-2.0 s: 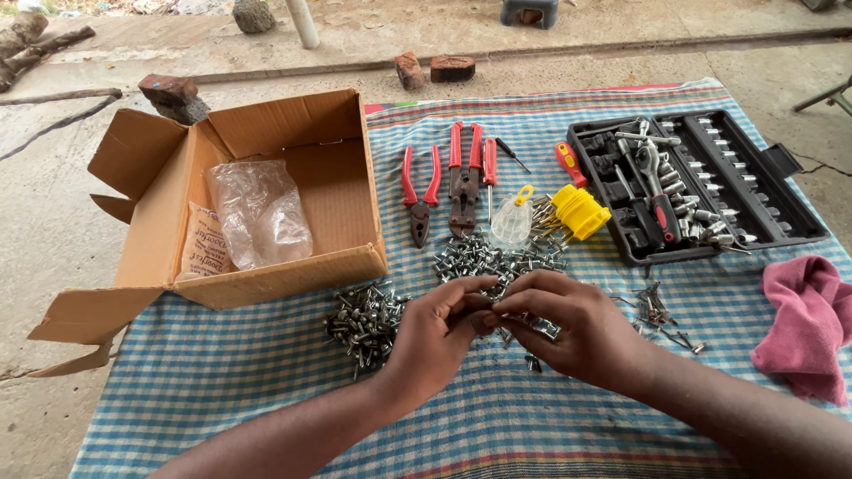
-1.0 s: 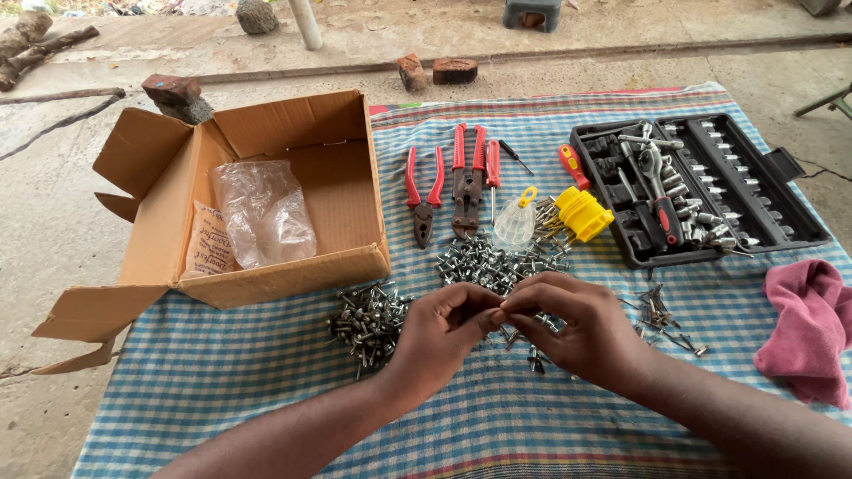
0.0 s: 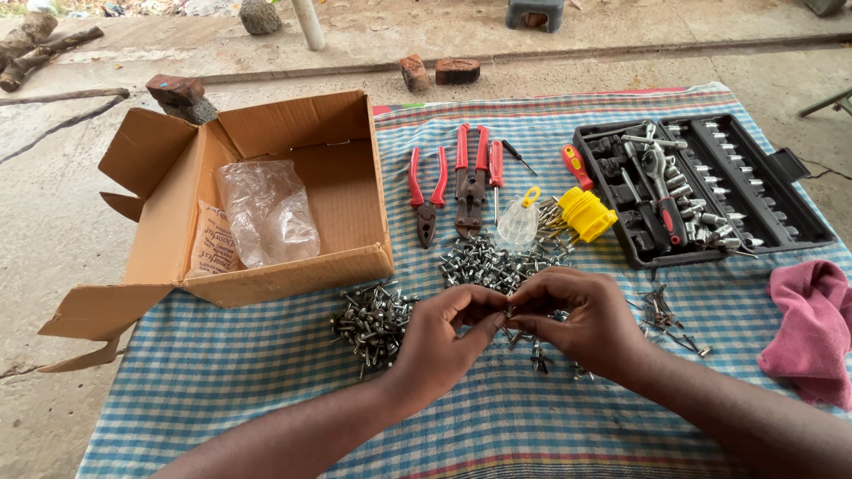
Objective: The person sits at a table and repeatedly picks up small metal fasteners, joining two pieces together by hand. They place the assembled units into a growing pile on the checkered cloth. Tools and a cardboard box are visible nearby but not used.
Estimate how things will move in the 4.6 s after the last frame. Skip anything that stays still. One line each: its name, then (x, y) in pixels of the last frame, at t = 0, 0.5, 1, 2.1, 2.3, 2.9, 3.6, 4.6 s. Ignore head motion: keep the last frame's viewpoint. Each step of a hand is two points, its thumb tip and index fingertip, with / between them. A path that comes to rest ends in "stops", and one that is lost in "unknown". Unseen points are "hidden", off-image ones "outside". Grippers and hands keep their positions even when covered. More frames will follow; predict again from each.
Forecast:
small metal screw: hidden hidden hidden hidden hidden (525, 295) (508, 313) (504, 316)
left hand: (500, 322)/(506, 307) (504, 334)/(500, 311) (504, 336)/(497, 312) (388, 325)/(391, 323) (378, 338)/(385, 337) (504, 315)/(498, 284) (495, 325)/(505, 304) (503, 335)/(497, 316)
right hand: (515, 324)/(516, 306) (520, 330)/(512, 311) (520, 329)/(513, 312) (561, 360)/(539, 330) (564, 351)/(543, 333) (529, 300)/(528, 287) (514, 323)/(512, 304) (519, 324)/(510, 306)

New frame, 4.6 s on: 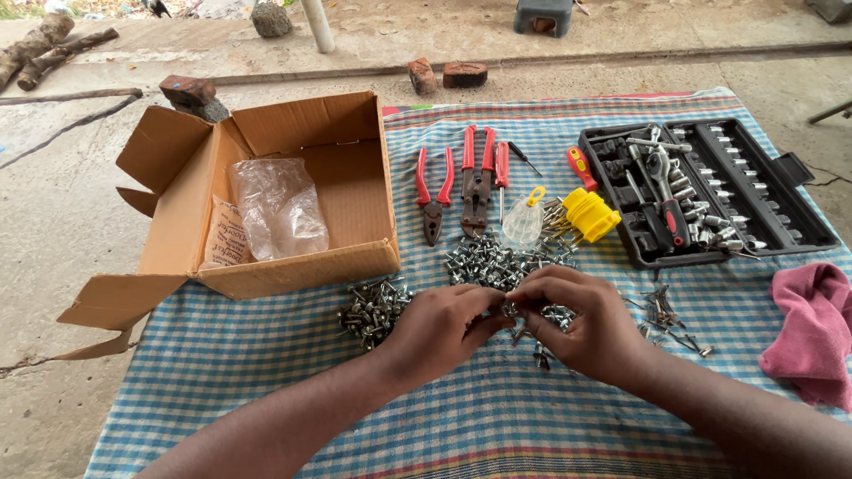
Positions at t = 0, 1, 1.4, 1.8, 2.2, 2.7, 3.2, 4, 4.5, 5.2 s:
small metal screw: hidden hidden hidden hidden hidden hidden (533, 300) (506, 311) stops
left hand: (509, 326)/(503, 309) (500, 329)/(500, 315) (485, 317)/(470, 315) (391, 329)/(396, 329) (455, 315)/(429, 325) (518, 359)/(504, 356) (508, 333)/(508, 302) (504, 330)/(505, 312) (512, 334)/(509, 314) (505, 329)/(505, 308)
right hand: (524, 317)/(516, 299) (515, 325)/(513, 311) (520, 315)/(518, 299) (551, 338)/(549, 308) (553, 314)/(557, 304) (545, 325)/(556, 303) (543, 312)/(542, 294) (522, 329)/(512, 317) (519, 324)/(504, 294) (519, 326)/(516, 296)

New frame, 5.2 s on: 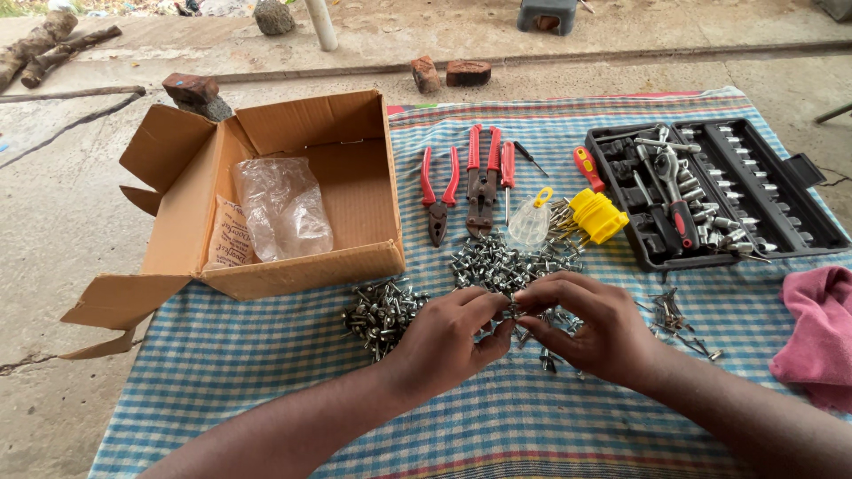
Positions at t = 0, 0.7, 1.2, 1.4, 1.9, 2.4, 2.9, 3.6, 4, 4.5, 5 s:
small metal screw: (514, 310) (515, 309) (511, 384) (510, 419) (506, 437) hidden hidden hidden hidden hidden hidden
left hand: (510, 332)/(510, 310) (509, 335)/(508, 323) (446, 310)/(434, 311) (451, 309)/(444, 298) (500, 452)/(506, 435) (408, 328)/(412, 323) (519, 336)/(516, 307) (518, 330)/(513, 304) (511, 321)/(510, 297) (511, 319)/(511, 305) (411, 322)/(414, 312)
right hand: (525, 328)/(522, 298) (523, 328)/(537, 320) (534, 309)/(542, 286) (531, 316)/(541, 284) (535, 309)/(542, 286) (550, 314)/(545, 288) (549, 300)/(553, 281) (530, 316)/(527, 302) (526, 319)/(522, 296) (526, 321)/(525, 305) (552, 330)/(552, 307)

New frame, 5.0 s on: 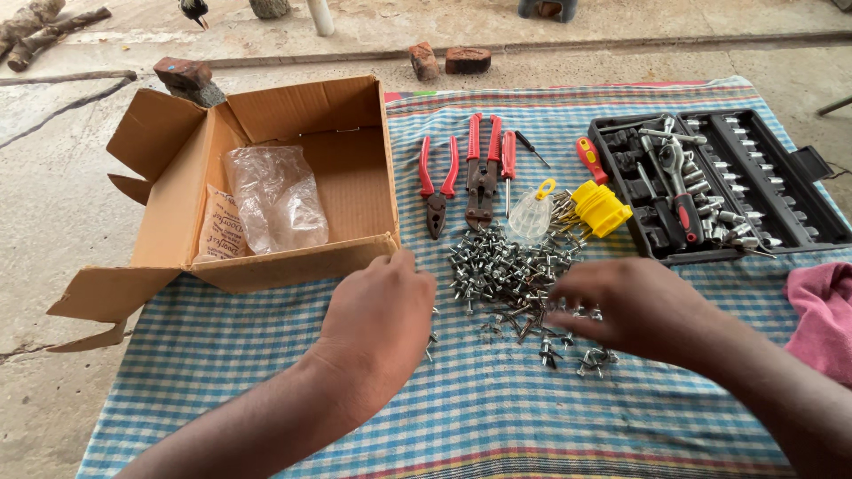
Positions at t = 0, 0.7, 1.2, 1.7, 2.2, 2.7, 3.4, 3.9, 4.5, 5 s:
small metal screw: hidden hidden (523, 305) (519, 296) (518, 319) (517, 322) (517, 312) (508, 411) (505, 429) hidden
left hand: (408, 317)/(412, 306) (524, 320)/(516, 287) (518, 321)/(524, 299) (517, 313)/(521, 297) (511, 332)/(529, 306) (514, 331)/(532, 304) (506, 322)/(525, 297) (524, 409)/(523, 355) (504, 456)/(504, 440) (401, 336)/(410, 335)
right hand: (552, 326)/(553, 302) (535, 318)/(535, 296) (529, 320)/(522, 303) (532, 311)/(522, 287) (532, 328)/(523, 308) (533, 331)/(524, 315) (528, 321)/(526, 305) (540, 358)/(528, 326) (557, 362)/(536, 341) (538, 381)/(545, 365)

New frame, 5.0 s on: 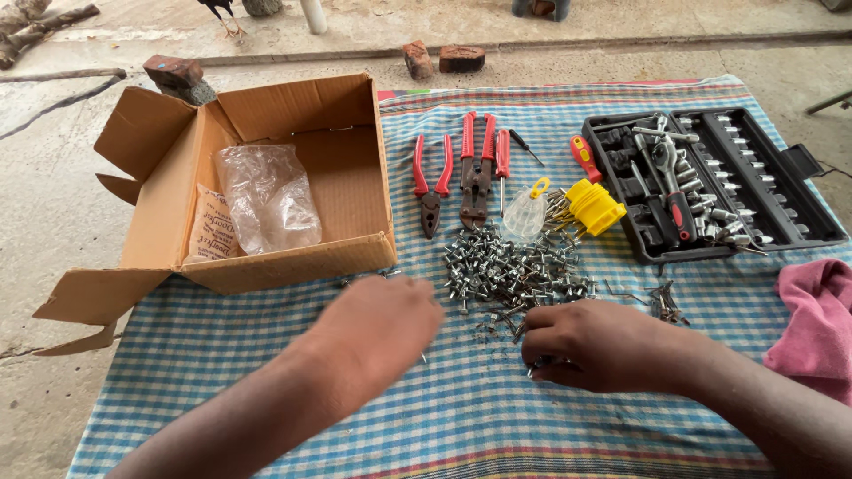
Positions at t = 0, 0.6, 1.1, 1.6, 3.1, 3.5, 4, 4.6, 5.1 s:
small metal screw: (531, 370) (535, 285) (522, 302) (509, 305) (515, 302) (512, 311) (510, 308) hidden hidden
left hand: (398, 336)/(407, 335) (498, 311)/(488, 278) (518, 315)/(516, 301) (503, 313)/(505, 303) (509, 316)/(511, 302) (508, 330)/(508, 313) (508, 334)/(501, 334) (434, 301)/(420, 304) (388, 327)/(392, 332)
right hand: (535, 381)/(542, 365) (534, 304)/(536, 277) (522, 322)/(525, 292) (514, 330)/(516, 303) (525, 318)/(518, 294) (523, 323)/(516, 302) (521, 332)/(516, 314) (574, 326)/(569, 291) (586, 331)/(580, 311)

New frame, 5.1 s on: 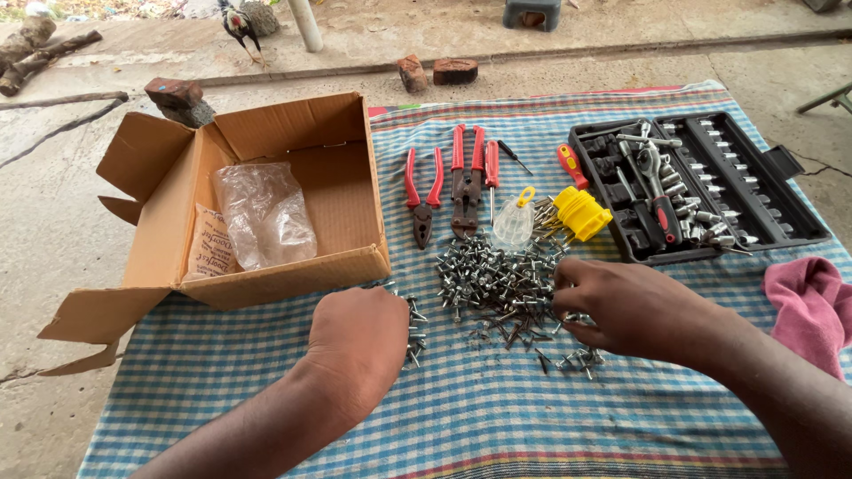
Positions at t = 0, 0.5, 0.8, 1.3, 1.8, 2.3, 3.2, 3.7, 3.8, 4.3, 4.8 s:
small metal screw: hidden hidden hidden (513, 295) (509, 311) (501, 311) (506, 322) (503, 331) (503, 331) hidden hidden
left hand: (376, 338)/(380, 342) (512, 336)/(490, 332) (531, 376)/(526, 345) (511, 349)/(504, 292) (500, 333)/(507, 314) (488, 331)/(505, 307) (502, 344)/(499, 320) (500, 349)/(482, 346) (499, 347)/(481, 347) (473, 330)/(458, 329) (376, 338)/(375, 337)
right hand: (569, 336)/(563, 316) (542, 335)/(551, 305) (558, 334)/(558, 318) (521, 311)/(516, 291) (514, 319)/(518, 302) (507, 329)/(502, 300) (515, 339)/(508, 316) (516, 342)/(508, 326) (515, 341)/(507, 326) (515, 333)/(517, 323) (544, 326)/(550, 299)

